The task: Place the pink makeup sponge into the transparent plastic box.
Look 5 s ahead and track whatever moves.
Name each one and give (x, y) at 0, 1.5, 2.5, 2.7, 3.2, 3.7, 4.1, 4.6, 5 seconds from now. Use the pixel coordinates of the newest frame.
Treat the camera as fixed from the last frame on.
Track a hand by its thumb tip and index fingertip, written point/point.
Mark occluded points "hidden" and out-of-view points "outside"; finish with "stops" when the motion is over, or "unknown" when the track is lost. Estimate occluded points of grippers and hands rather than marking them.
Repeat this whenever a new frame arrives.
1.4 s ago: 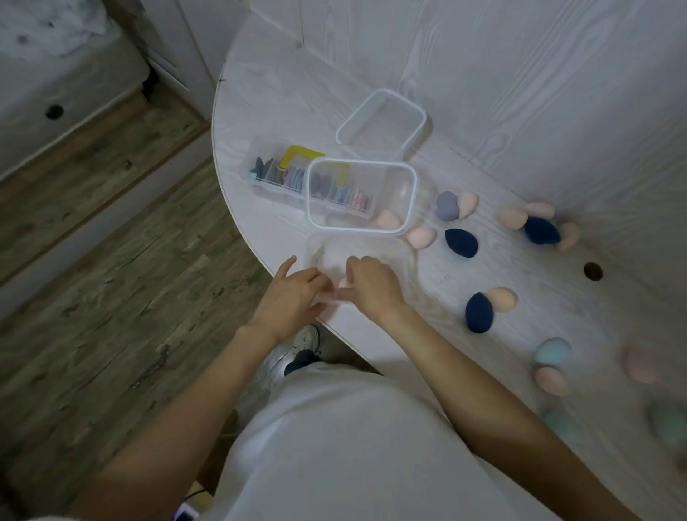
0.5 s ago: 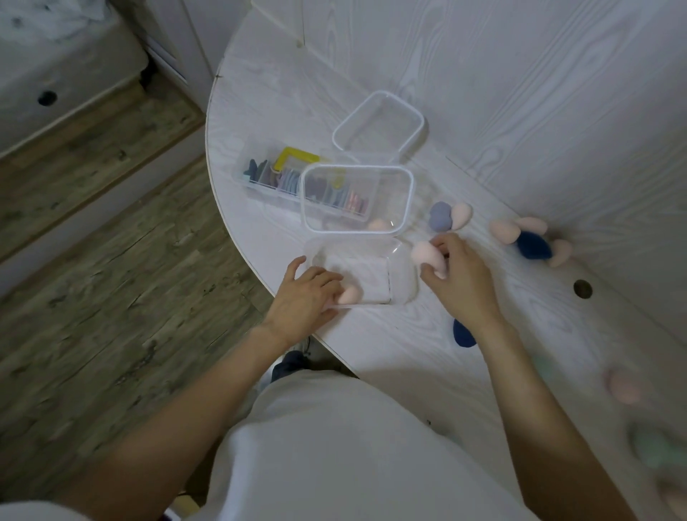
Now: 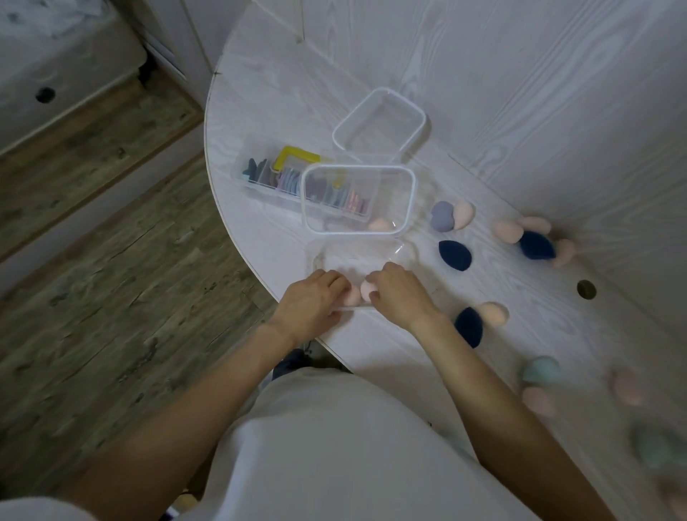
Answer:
pink makeup sponge: (379, 226) (380, 275) (389, 286) stops
pink makeup sponge: (463, 214) (463, 214) (463, 214) (463, 216) (440, 235) (384, 262) (383, 263) (403, 262) (403, 262)
left hand: (333, 316)/(340, 295) (324, 303)/(353, 277) (367, 307)/(377, 270) (369, 311)/(381, 276) (354, 302)/(357, 274) (347, 296)/(360, 280) (351, 298)/(360, 281) (370, 281)/(374, 263) (494, 233)/(499, 208)
right hand: (377, 287)/(372, 280) (386, 279)/(388, 275) (481, 253)/(478, 238) (469, 227)/(464, 205) (432, 243)/(429, 223) (394, 262)/(387, 255) (391, 260)/(385, 254) (412, 254)/(405, 240) (545, 249)/(548, 234)

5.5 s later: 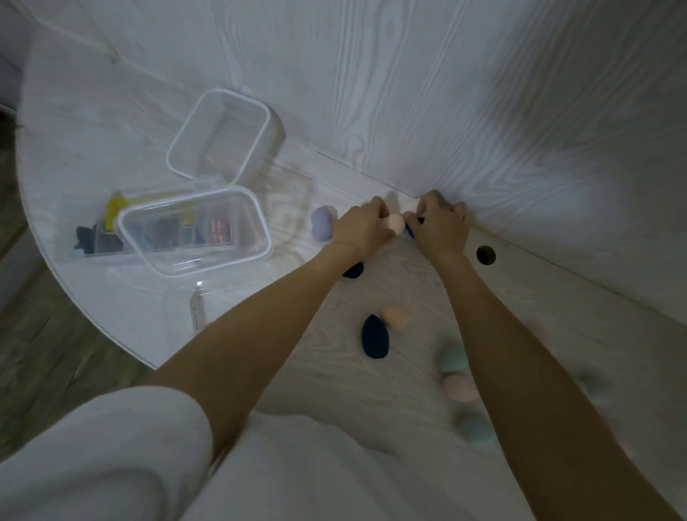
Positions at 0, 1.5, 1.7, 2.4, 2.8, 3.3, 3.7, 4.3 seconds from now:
clear plastic box with hinged white-rimmed lid: (220, 309) (220, 309) (220, 309) (238, 318) (247, 311) stops
pink makeup sponge: (394, 223) (248, 308) (247, 307) hidden hidden hidden hidden hidden
pink makeup sponge: (411, 206) (290, 262) (274, 267) (280, 287) (289, 276) stops
pink makeup sponge: (400, 261) (400, 261) (400, 261) (400, 261) (400, 261) (363, 263) (227, 292) (260, 298)
navy blue makeup sponge: (413, 226) (395, 278) stops
left hand: (392, 226)/(380, 216) (263, 323)/(255, 293) (274, 327)/(262, 287) (275, 355)/(270, 301) (276, 354)/(273, 301) (282, 351)/(276, 299) (280, 350)/(266, 306) (284, 352)/(274, 311)
right hand: (412, 212)/(422, 215) (283, 279)/(280, 256) (271, 281)/(265, 265) (270, 283)/(267, 284) (417, 259)/(410, 246) (378, 267)/(365, 259) (265, 292)/(253, 287) (280, 297)/(263, 284)

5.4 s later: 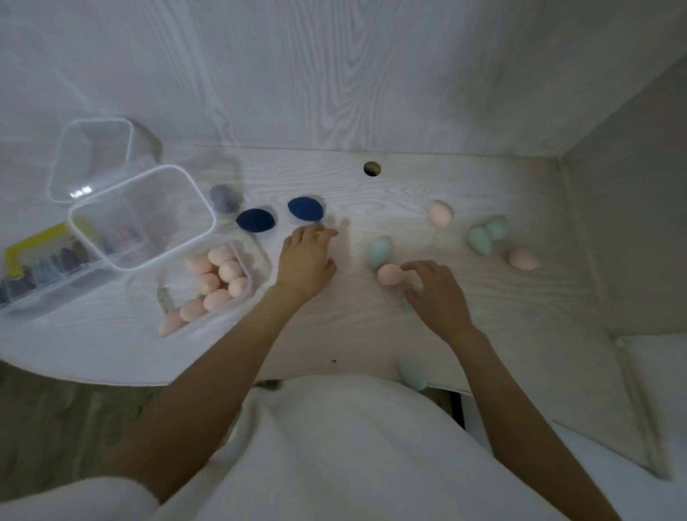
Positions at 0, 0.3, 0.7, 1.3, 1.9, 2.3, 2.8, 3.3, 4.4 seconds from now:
clear plastic box with hinged white-rimmed lid: (193, 288) (193, 288) (193, 288) (193, 288) (193, 288) (203, 295) (210, 294) (221, 288) (251, 268)
peach makeup sponge: (315, 238) (320, 237) (255, 259) (172, 291) (189, 294) (195, 300) (202, 303) (214, 296) hidden
pink makeup sponge: (391, 275) (388, 275) (339, 259) (225, 258) (222, 254) (173, 278) (195, 286) (206, 279) (229, 262)
pink makeup sponge: (440, 214) (440, 214) (440, 214) (440, 214) (440, 214) (440, 214) (440, 214) (440, 214) (361, 211)
left hand: (328, 259)/(332, 229) (320, 245)/(322, 224) (267, 272)/(231, 241) (153, 305)/(164, 262) (183, 296)/(179, 285) (225, 309)/(193, 300) (235, 322)/(208, 305) (242, 321)/(215, 292) (294, 285)/(294, 265)
right hand: (412, 293)/(406, 272) (397, 290)/(395, 275) (334, 269)/(337, 252) (233, 268)/(212, 260) (228, 259)/(209, 250) (182, 273)/(178, 279) (193, 276)/(196, 277) (217, 266)/(192, 267) (360, 219)/(355, 206)

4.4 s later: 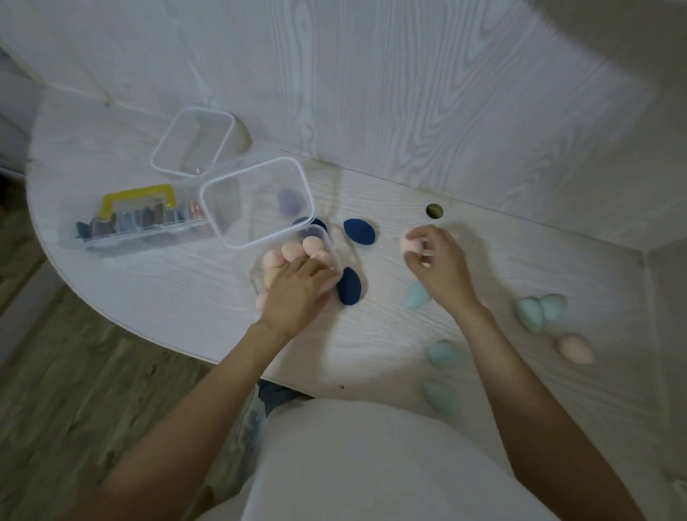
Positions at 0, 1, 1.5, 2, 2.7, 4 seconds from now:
pink makeup sponge: (412, 246) (248, 276) (256, 278) (257, 279) (267, 282) hidden
pink makeup sponge: (575, 348) (575, 348) (575, 348) (575, 348) hidden (251, 262)
left hand: (326, 297)/(332, 278) (271, 309)/(235, 263) (273, 312)/(235, 263) (274, 306)/(238, 260) (395, 297)/(404, 278) (269, 309)/(259, 284)
right hand: (409, 253)/(407, 239) (245, 272)/(254, 276) (255, 272)/(254, 268) (264, 270)/(262, 268) (556, 352)/(550, 332) (256, 268)/(250, 261)

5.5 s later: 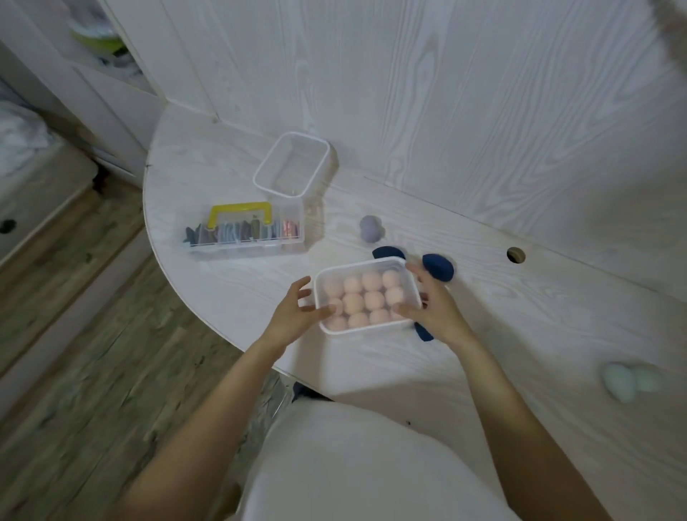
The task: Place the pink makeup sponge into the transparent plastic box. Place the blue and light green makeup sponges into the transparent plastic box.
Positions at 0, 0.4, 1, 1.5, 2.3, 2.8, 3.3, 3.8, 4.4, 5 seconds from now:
clear plastic box with hinged white-rimmed lid: (366, 298) (366, 298) (295, 280) (287, 278) stops
clear plastic box with hinged white-rimmed lid: (293, 167) (293, 167) (293, 167) (293, 167) (385, 242) (358, 357) (366, 358) (367, 360) (350, 355) (361, 348)
pink makeup sponge: (337, 323) (338, 325) (295, 313) (260, 303) (260, 303) (260, 303) hidden hidden hidden hidden
pink makeup sponge: (359, 320) (358, 322) (289, 301) (281, 300) (281, 300) (281, 300) (281, 300) (281, 300) hidden hidden
pink makeup sponge: (379, 317) (379, 318) (309, 298) (302, 297) (302, 297) (302, 297) (302, 297) (302, 297) hidden hidden
pink makeup sponge: (398, 312) (398, 314) (329, 293) (322, 292) (322, 292) (322, 292) (322, 292) (322, 292) hidden hidden
pink makeup sponge: (394, 295) (393, 297) (325, 277) stops
pink makeup sponge: (374, 300) (373, 300) (305, 281) stops
pink makeup sponge: (391, 279) (390, 279) (323, 261) stops
pink makeup sponge: (371, 280) (371, 282) (303, 264) stops
peach makeup sponge: (353, 303) (353, 303) (285, 286) (279, 284) stops
pink makeup sponge: (353, 284) (352, 285) (285, 269) stops
pink makeup sponge: (335, 306) (333, 307) (265, 290) (260, 287) stops
pink makeup sponge: (334, 288) (333, 288) (292, 278) (260, 269) stops
left hand: (337, 305)/(312, 277) (338, 310)/(323, 280) (278, 292)/(264, 269) (266, 183)/(244, 171) (336, 262)/(333, 232) (309, 362)/(313, 334) (365, 408)/(333, 331) (368, 422)/(337, 332) (300, 331)/(309, 315) (301, 336)/(280, 314)
right hand: (388, 303)/(401, 264) (386, 329)/(387, 277) (319, 304)/(319, 269) (313, 172)/(327, 164) (416, 255)/(418, 248) (385, 375)/(393, 370) (382, 380)/(392, 377) (386, 374)/(399, 374) (391, 357)/(397, 345) (388, 363)/(409, 347)

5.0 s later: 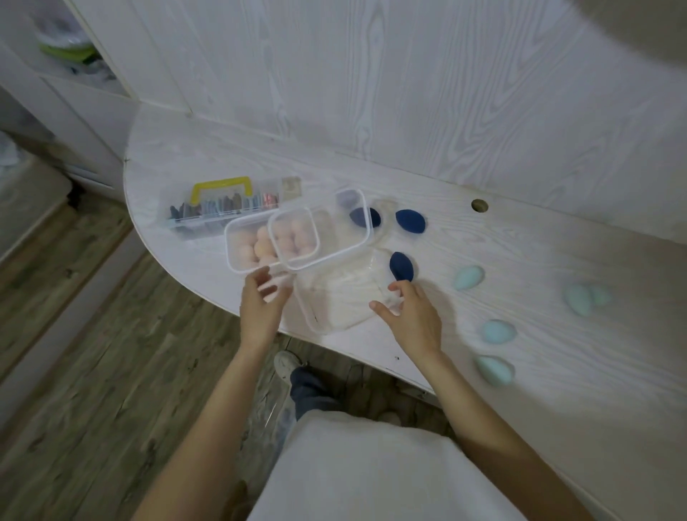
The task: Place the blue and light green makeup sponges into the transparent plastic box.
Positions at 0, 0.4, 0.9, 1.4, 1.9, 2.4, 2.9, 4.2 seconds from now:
clear plastic box with hinged white-rimmed lid: (346, 290) (352, 291) (350, 290) (349, 290) (349, 289) (339, 294) (328, 301) (329, 289)
light green makeup sponge: (496, 331) (463, 321) (416, 307) (328, 319) (327, 323) (320, 330) (305, 336) (302, 330)
light green makeup sponge: (495, 370) (495, 370) (495, 370) (495, 370) (410, 295) (397, 284) (346, 307) (324, 320)
left hand: (289, 283)/(268, 268) (315, 320)/(301, 303) (319, 318)/(308, 295) (327, 332)/(312, 297) (326, 334)/(326, 315) (337, 330)/(333, 316) (314, 326)/(318, 322) (306, 340)/(304, 327)
right hand: (372, 300)/(390, 287) (468, 346)/(474, 324) (408, 304)/(416, 292) (325, 316)/(323, 305) (408, 272)/(414, 268) (389, 285)/(391, 275) (340, 307)/(343, 299) (320, 304)/(336, 319)

